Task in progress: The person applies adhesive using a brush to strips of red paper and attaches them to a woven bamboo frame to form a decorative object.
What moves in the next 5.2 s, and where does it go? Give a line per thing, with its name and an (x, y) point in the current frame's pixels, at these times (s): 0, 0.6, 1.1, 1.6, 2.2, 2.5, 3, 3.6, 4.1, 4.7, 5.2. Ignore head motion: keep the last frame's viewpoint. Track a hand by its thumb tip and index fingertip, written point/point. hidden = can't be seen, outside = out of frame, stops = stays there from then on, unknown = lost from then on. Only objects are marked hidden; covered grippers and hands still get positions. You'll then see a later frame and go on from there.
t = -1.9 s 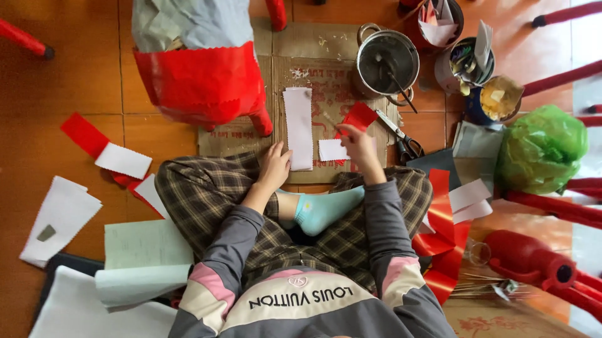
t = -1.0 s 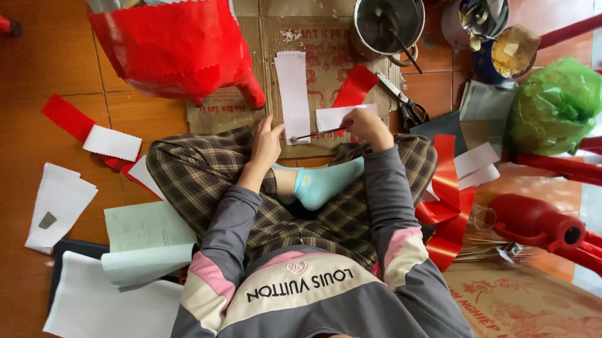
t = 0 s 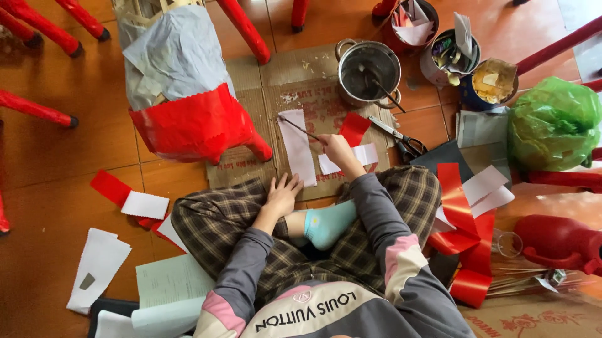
thin glue brush: (302, 130) (304, 142) (377, 108) (380, 119) stops
red paper strip with white back: (297, 147) (297, 147) (297, 147) (295, 157) (268, 188) (216, 163) (184, 125) (197, 125) (197, 125) (186, 124) (186, 122)
left hand: (288, 201)/(302, 183) (288, 200)/(301, 182) (305, 185)/(301, 181) (296, 181)/(293, 182) (234, 208)/(235, 210) (135, 212)/(132, 210) (90, 166)/(73, 141) (133, 154)/(128, 127) (134, 153)/(133, 125) (138, 149)/(141, 118) (95, 168)/(99, 144)
right hand: (321, 144)/(316, 139) (324, 149)/(320, 144) (387, 114)/(369, 111) (314, 152)/(311, 147) (290, 187)/(288, 183) (257, 162)/(262, 156) (237, 119)/(233, 133) (238, 124)/(244, 143) (236, 124)/(240, 101) (231, 132)/(224, 93) (232, 138)/(223, 95)

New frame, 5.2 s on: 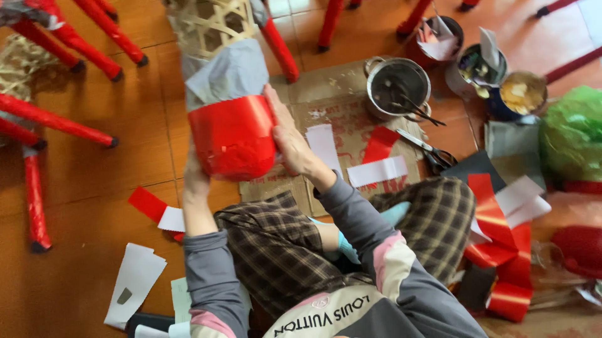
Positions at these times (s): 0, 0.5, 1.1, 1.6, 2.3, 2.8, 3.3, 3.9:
thin glue brush: (414, 107) (403, 102) (387, 95) (339, 141) (356, 183) (363, 182) (343, 143) (369, 131)
red paper strip with white back: (231, 119) (218, 110) stops
left hand: (147, 164)/(149, 143) (259, 189)/(263, 186) (326, 193)/(327, 181) (328, 193)/(325, 182) (315, 189)/(317, 183) (319, 196)/(325, 193) (320, 208)/(330, 193) (328, 206)/(328, 191)
right hand: (278, 131)/(268, 92) (402, 113)/(401, 112) (402, 113)/(400, 111) (362, 151)/(355, 144) (382, 175)/(378, 175) (384, 177)/(382, 176) (365, 156)/(358, 150) (373, 135)/(369, 130)

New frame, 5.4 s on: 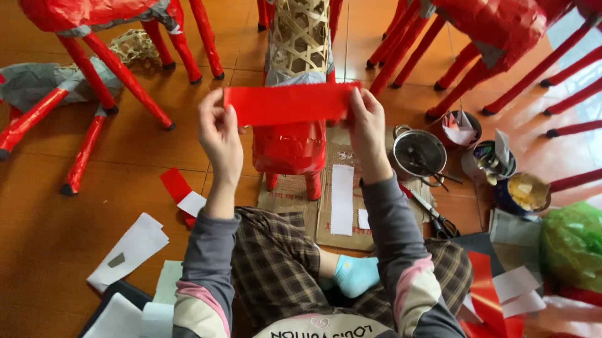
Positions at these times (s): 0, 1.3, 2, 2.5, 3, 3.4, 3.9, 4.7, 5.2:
thin glue brush: (435, 169) (435, 169) (435, 169) (426, 158) (416, 156) (393, 169) (361, 183) (353, 194) (354, 177)
red paper strip with white back: (291, 103) (297, 78) (287, 79) (290, 86) stops
left hand: (226, 108)/(221, 92) (262, 80)/(270, 74) (207, 86)/(216, 86) (262, 159)/(266, 158) (337, 206)/(340, 204) (335, 206)/(337, 203) (331, 206)/(336, 203) (332, 221)/(336, 209) (333, 224)/(336, 210)
right hand: (353, 91)/(349, 105) (328, 93)/(328, 98) (316, 96)/(316, 76) (412, 148)/(411, 143) (434, 163)/(427, 155) (399, 166)/(396, 159) (383, 190)/(380, 184) (377, 196)/(374, 196) (371, 189)/(368, 188)

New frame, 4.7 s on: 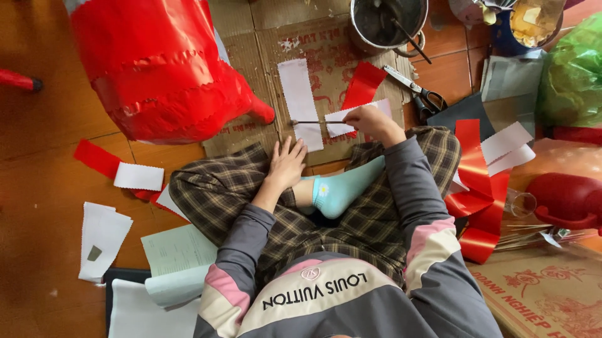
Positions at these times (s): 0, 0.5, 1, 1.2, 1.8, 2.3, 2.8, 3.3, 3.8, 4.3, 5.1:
thin glue brush: (320, 122) (314, 106) (333, 86) (365, 56) (393, 56) (393, 56) (393, 56) (393, 56) (393, 56) (393, 56) (398, 34)
red paper strip with white back: (300, 104) (300, 104) (300, 104) (300, 104) (307, 96) (276, 130) outside (116, 1) (117, 0) (125, 10) outside
left hand: (304, 165)/(305, 147) (306, 167)/(304, 148) (306, 168)/(305, 149) (308, 159)/(308, 148) (295, 129)/(297, 125) (216, 172)/(215, 169) outside (61, 53)/(57, 17) (34, 67)/(47, 26) (28, 80)/(41, 30) (255, 146)/(260, 144)
right hand: (348, 120)/(344, 119) (339, 114)/(335, 111) (338, 91)/(338, 90) (365, 71)/(359, 62) (320, 92)/(322, 83) (288, 67)/(280, 59) outside (193, 11)/outside (208, 32)/outside (169, 46)/outside (401, 52)/(400, 51)

